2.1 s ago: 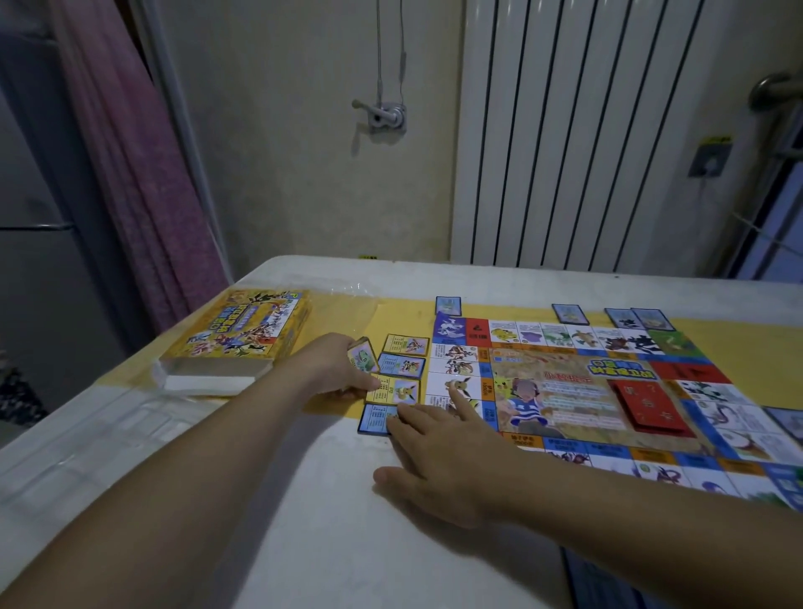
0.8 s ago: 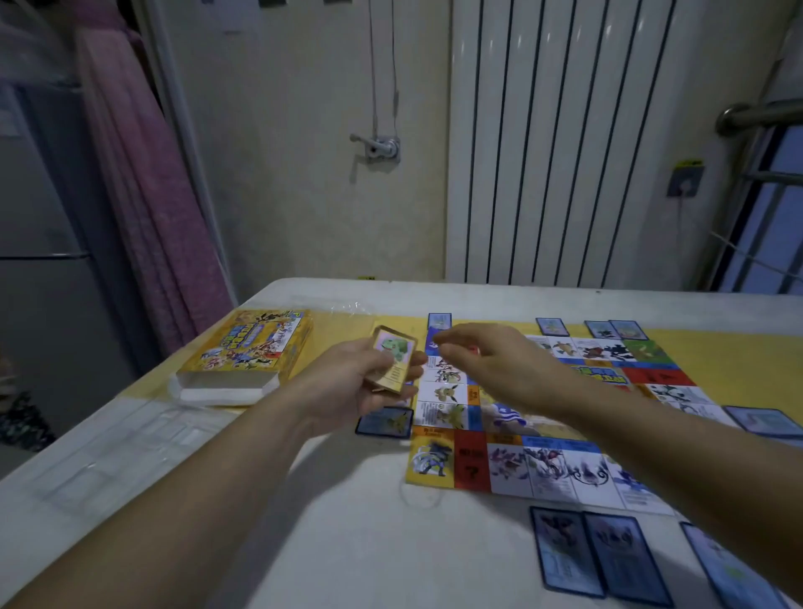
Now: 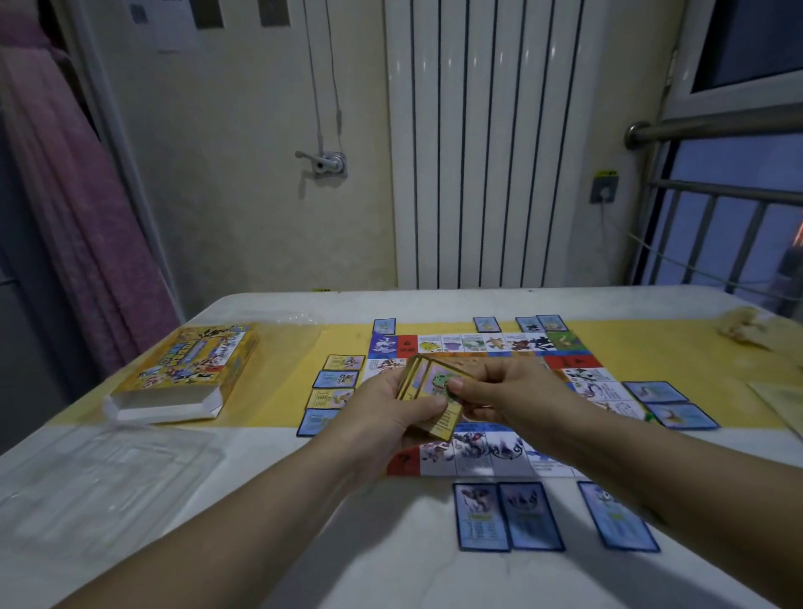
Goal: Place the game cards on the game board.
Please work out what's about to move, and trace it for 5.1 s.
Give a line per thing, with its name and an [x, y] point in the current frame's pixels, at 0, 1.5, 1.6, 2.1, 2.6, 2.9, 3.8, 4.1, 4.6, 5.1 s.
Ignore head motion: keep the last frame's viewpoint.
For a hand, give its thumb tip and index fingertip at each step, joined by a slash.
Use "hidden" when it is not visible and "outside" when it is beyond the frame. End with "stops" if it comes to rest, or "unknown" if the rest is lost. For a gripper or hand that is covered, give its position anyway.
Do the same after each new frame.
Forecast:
stack of yellow game cards: [422, 393] [648, 568] [650, 569] [654, 568] [597, 500] [583, 517] [498, 549] [467, 533] [439, 488] [513, 480]
yellow card with green Bulbasaur: [440, 398] [681, 524] [683, 529] [679, 522] [694, 539] stops
yellow card with blue and red character: hidden hidden hidden hidden [622, 512] [606, 526] [556, 595] [518, 593] [494, 528] [620, 479]
yellow card with dark green and white character: hidden hidden hidden hidden hidden hidden [498, 536] [468, 526] [439, 481] hidden
left hand: [448, 400]/[455, 379] [623, 565]/[642, 527] [624, 567]/[644, 529] [626, 562]/[644, 529] [581, 409]/[654, 480] [562, 415]/[654, 500] [569, 585]/[569, 560] [524, 569]/[532, 540] [492, 512]/[488, 473] [492, 488]/[532, 442]
right hand: [447, 385]/[453, 395] [656, 482]/[651, 449] [664, 502]/[643, 485] [664, 539]/[632, 481] [661, 452]/[643, 460] [596, 480]/[617, 501] [564, 551]/[570, 578] [531, 554]/[531, 581] [543, 529]/[536, 520] [614, 454]/[602, 415]

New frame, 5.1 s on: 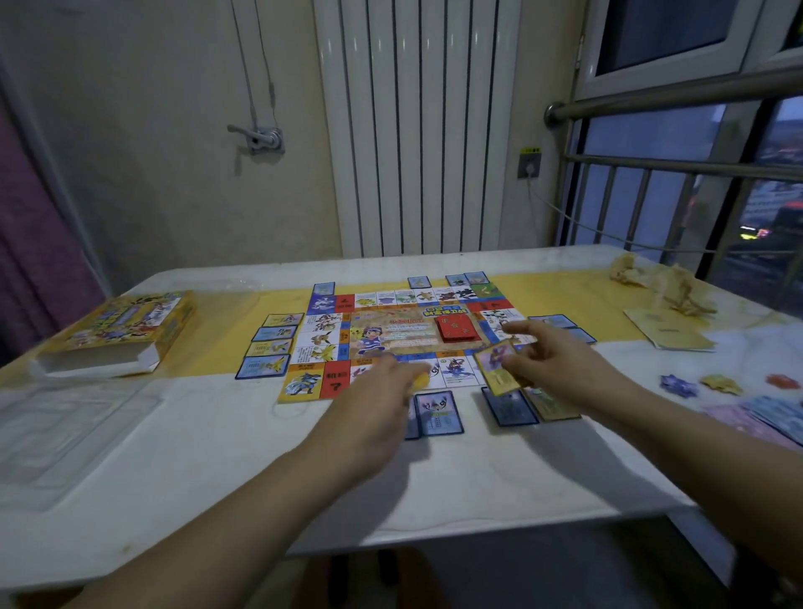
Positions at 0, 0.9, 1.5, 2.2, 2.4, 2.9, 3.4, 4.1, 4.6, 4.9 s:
stack of yellow game cards: [419, 379] [439, 443] [443, 443] [422, 409] [414, 397] [394, 404] [410, 368] [430, 271] [426, 288] [432, 287]
yellow card with blue and red character: [501, 367] [471, 410] stops
yellow card with dark green and white character: hidden hidden hidden hidden [416, 392] [404, 403] [432, 373] [482, 254] [538, 302] [534, 312]
yellow card with blue Lucario: hidden hidden hidden hidden hidden hidden hidden [431, 267] [426, 284] [432, 285]
left hand: [401, 386]/[435, 349] [421, 442]/[453, 405] [432, 451]/[455, 409] [434, 369]/[450, 355] [402, 328]/[456, 368] [413, 397]/[432, 381] [445, 371]/[446, 359] [459, 264]/[458, 263] [440, 266]/[447, 272] [443, 272]/[455, 274]
right hand: [499, 352]/[493, 326] [454, 390]/[465, 357] [456, 445]/[450, 396] [456, 387]/[447, 352] [426, 362]/[433, 367] [412, 380]/[415, 398] [437, 360]/[442, 372] [494, 261]/[493, 257] [545, 293]/[548, 288] [541, 299]/[547, 291]

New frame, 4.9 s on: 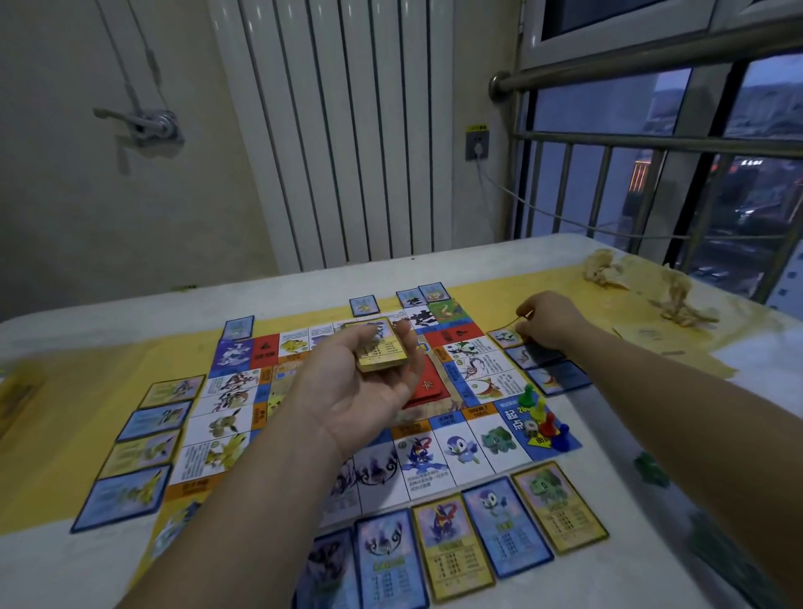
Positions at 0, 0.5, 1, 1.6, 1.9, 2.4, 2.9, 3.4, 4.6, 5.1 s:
stack of yellow game cards: [376, 348] [388, 347] [345, 317] [264, 393] [216, 443] [298, 460] [227, 464] [118, 546] [76, 596] [66, 563]
yellow card with blue Lucario: [376, 344] [401, 344] [391, 317] [336, 428] [300, 473] [379, 474] [327, 492] [231, 597] outside outside
yellow card with pink Sylveon: hidden hidden [347, 315] [267, 390] [218, 439] [302, 455] [232, 461] [126, 541] [84, 588] [70, 560]
left hand: [390, 325]/[407, 322] [413, 346]/[422, 334] [386, 318]/[380, 314] [313, 404]/[305, 391] [273, 454]/[263, 437] [344, 492]/[340, 464] [285, 477]/[274, 459] [188, 559]/[179, 532] outside/[116, 575] [96, 580]/[90, 551]
right hand: [517, 321]/[522, 307] [440, 272]/[435, 287] [400, 286]/[401, 293] [344, 390]/[333, 397] [325, 414]/[313, 425] [359, 466]/[354, 458] [331, 522]/[330, 497] outside outside outside

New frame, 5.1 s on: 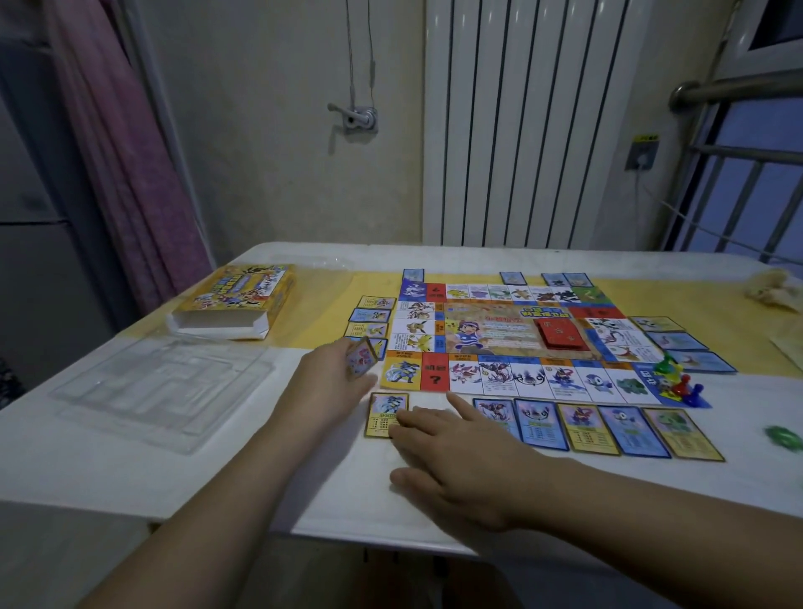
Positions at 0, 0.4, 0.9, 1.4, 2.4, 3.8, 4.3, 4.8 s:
stack of yellow game cards: [360, 357] [346, 364] [438, 398] [445, 417] [363, 376] [434, 259] [404, 248] [390, 246]
yellow card with pink Sylveon: [360, 357] [348, 362] [456, 403] [469, 424] [448, 420] [450, 409] hidden hidden
yellow card with purple Ditto: hidden hidden hidden hidden [369, 368] [477, 290] [472, 257] [470, 274]
yellow card with light green character: hidden hidden hidden hidden hidden [436, 254] [403, 242] [388, 240]
left hand: [374, 369]/[368, 356] [353, 364]/[374, 350] [460, 408]/[473, 384] [478, 433]/[480, 403] [379, 363]/[393, 364] [463, 273]/[455, 270] [410, 246]/[420, 238] [398, 242]/[407, 233]
right hand: [391, 464]/[385, 425] [383, 470]/[385, 423] [468, 387]/[483, 408] [482, 405]/[484, 426] [443, 392]/[443, 358] [475, 275]/[484, 266] [475, 254]/[475, 255] [474, 271]/[473, 271]

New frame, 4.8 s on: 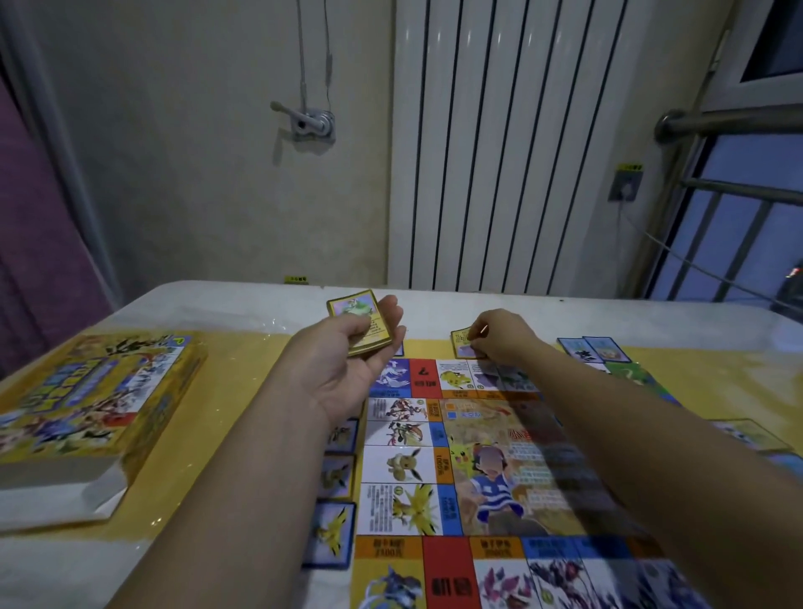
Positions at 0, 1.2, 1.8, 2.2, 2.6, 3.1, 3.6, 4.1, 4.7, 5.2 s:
stack of yellow game cards: [360, 324] [398, 320] [416, 343] [421, 348] hidden hidden hidden hidden hidden hidden
yellow card with light green character: [359, 320] [441, 335] [455, 328] [516, 293] [510, 318] [496, 344] stops
left hand: [374, 318]/[388, 302] [427, 332]/[426, 317] [442, 329]/[448, 326] [430, 327]/[445, 330] [433, 293]/[437, 284] [480, 361]/[475, 357] [467, 362]/[477, 343] [469, 360]/[476, 343] [471, 358]/[478, 345] [476, 357]/[477, 345]
right hand: [473, 338]/[471, 335] [461, 337]/[443, 314] [461, 320]/[472, 342] [527, 287]/[517, 298] [514, 316]/[512, 306] [500, 338]/[495, 334] [528, 327]/[516, 316] [545, 362]/[544, 361] [519, 356]/[514, 338] [520, 344]/[523, 344]

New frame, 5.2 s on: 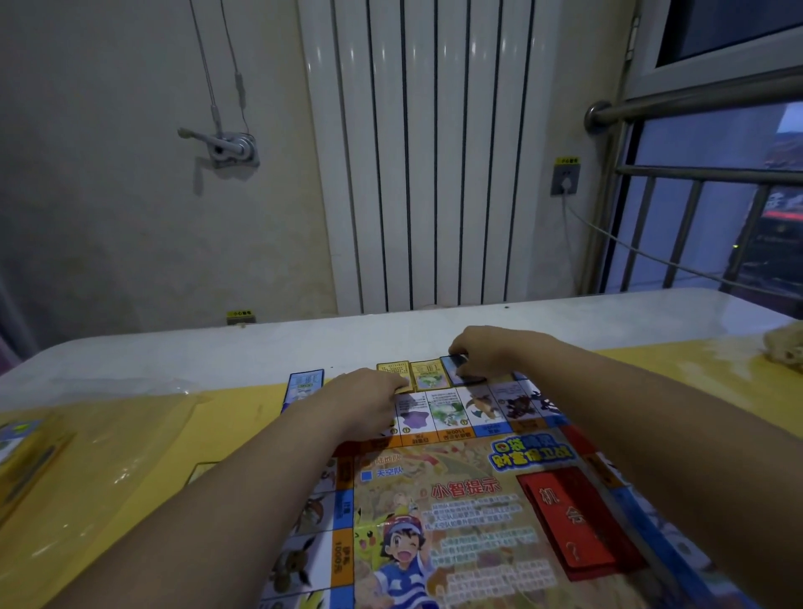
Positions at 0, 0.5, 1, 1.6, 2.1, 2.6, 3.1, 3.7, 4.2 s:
stack of yellow game cards: hidden hidden [378, 336] [324, 418] [242, 366] [164, 354] [184, 357] [190, 360] [226, 379]
yellow card with Pikachu: hidden hidden hidden [322, 454] [238, 408] [332, 367] [326, 383] [328, 387] [306, 401]
left hand: [403, 391]/[409, 375] [399, 393]/[408, 374] [387, 341]/[401, 341] [371, 413]/[381, 405] [274, 362]/[287, 340] [176, 346]/[191, 332] [194, 350]/[207, 334] [198, 353]/[211, 338] [227, 390]/[251, 357]
right hand: [457, 367]/[463, 365] [464, 365]/[452, 345] [460, 350]/[446, 323] [352, 402]/[367, 399] [290, 379]/[306, 377] [346, 351]/[334, 336] [314, 396]/[321, 377] [309, 414]/[327, 391] [322, 332]/[320, 329]

